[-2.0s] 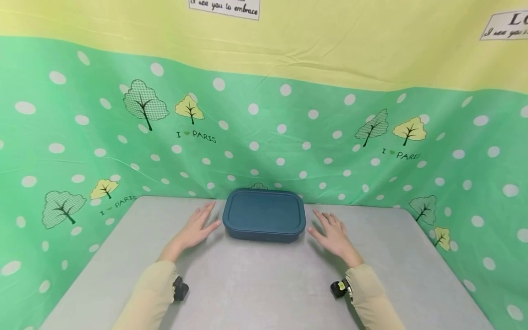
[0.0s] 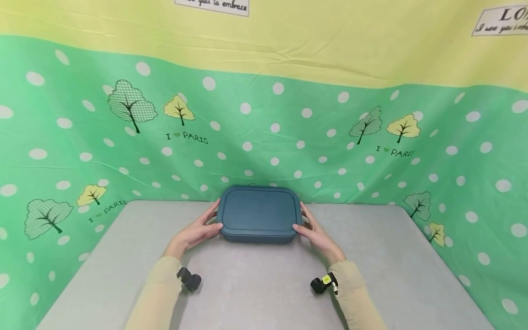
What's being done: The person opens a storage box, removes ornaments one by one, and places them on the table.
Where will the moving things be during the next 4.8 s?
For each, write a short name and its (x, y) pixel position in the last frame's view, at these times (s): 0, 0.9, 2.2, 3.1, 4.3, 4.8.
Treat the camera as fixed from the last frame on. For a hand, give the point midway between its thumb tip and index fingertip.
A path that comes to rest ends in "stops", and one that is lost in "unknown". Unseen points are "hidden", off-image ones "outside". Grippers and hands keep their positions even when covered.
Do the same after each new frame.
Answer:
dark teal box lid: (259, 210) (264, 219) (300, 229) (344, 218) (348, 224) (346, 226)
left hand: (216, 214) (216, 218) (252, 226) (303, 217) (311, 226) (315, 226)
right hand: (295, 215) (305, 223) (342, 231) (383, 225) stops

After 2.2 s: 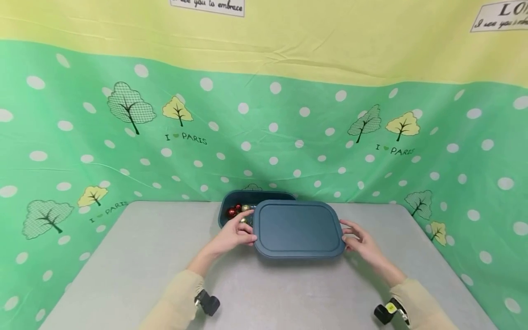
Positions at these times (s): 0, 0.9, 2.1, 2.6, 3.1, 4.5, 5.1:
dark teal box lid: (299, 228) (344, 218) (348, 223) stops
left hand: (251, 226) (303, 216) (311, 225) (315, 225) (320, 232) (255, 245) (227, 236)
right hand: (341, 230) (383, 224) (384, 231) (382, 228) (369, 225) (318, 232) (304, 224)

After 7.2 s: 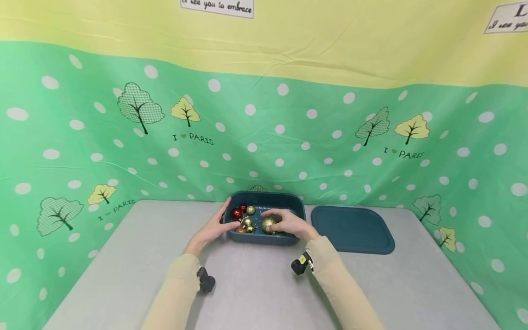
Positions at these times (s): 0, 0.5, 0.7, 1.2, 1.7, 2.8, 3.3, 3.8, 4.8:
large gold glitter ball ornament: (268, 225) (265, 221) (266, 218) (273, 218) (288, 223) (318, 244) (318, 251) stops
right hand: (261, 224) (260, 221) (260, 218) (267, 217) (282, 221) (313, 243) (313, 249) (314, 247) (310, 225)

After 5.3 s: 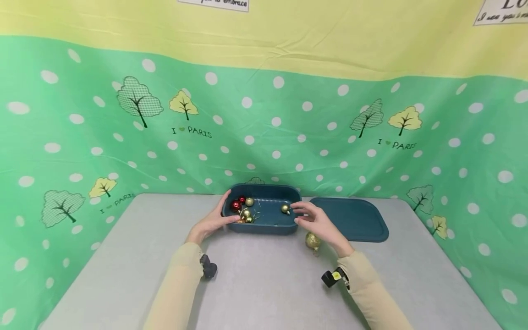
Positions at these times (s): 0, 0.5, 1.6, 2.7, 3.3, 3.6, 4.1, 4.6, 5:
small shiny gold ball ornament: (248, 219) (248, 219) (248, 219) (248, 220) (250, 215) (252, 210) (259, 206) (277, 201) (287, 207)
right hand: (291, 214) (277, 214) (250, 210) (245, 224) (245, 216) (247, 210) (254, 205) (272, 201) (283, 206)

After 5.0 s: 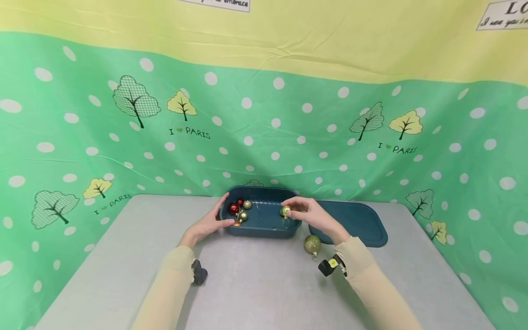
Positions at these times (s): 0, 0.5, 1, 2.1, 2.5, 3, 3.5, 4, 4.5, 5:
small shiny gold ball ornament: (286, 211) (303, 224) (322, 234) (326, 248) stops
right hand: (282, 210) (298, 224) (318, 234) (325, 248) (324, 248) (325, 246) (333, 239) (325, 233) (307, 224) (282, 219)

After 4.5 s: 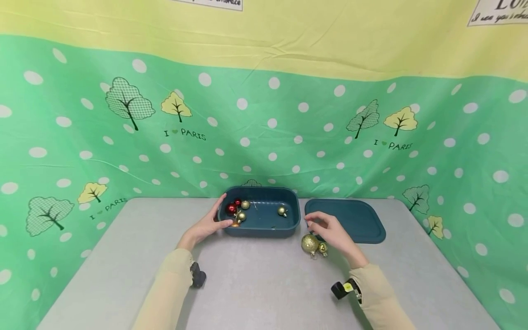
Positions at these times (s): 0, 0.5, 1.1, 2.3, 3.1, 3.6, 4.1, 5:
small orange ball ornament: (235, 225) (235, 225) (235, 225) (235, 225) (236, 224) (237, 222) (237, 219) (263, 209)
right hand: (305, 223) (279, 219) (253, 215) (233, 224) (230, 225) (232, 225) (234, 219) (261, 208)

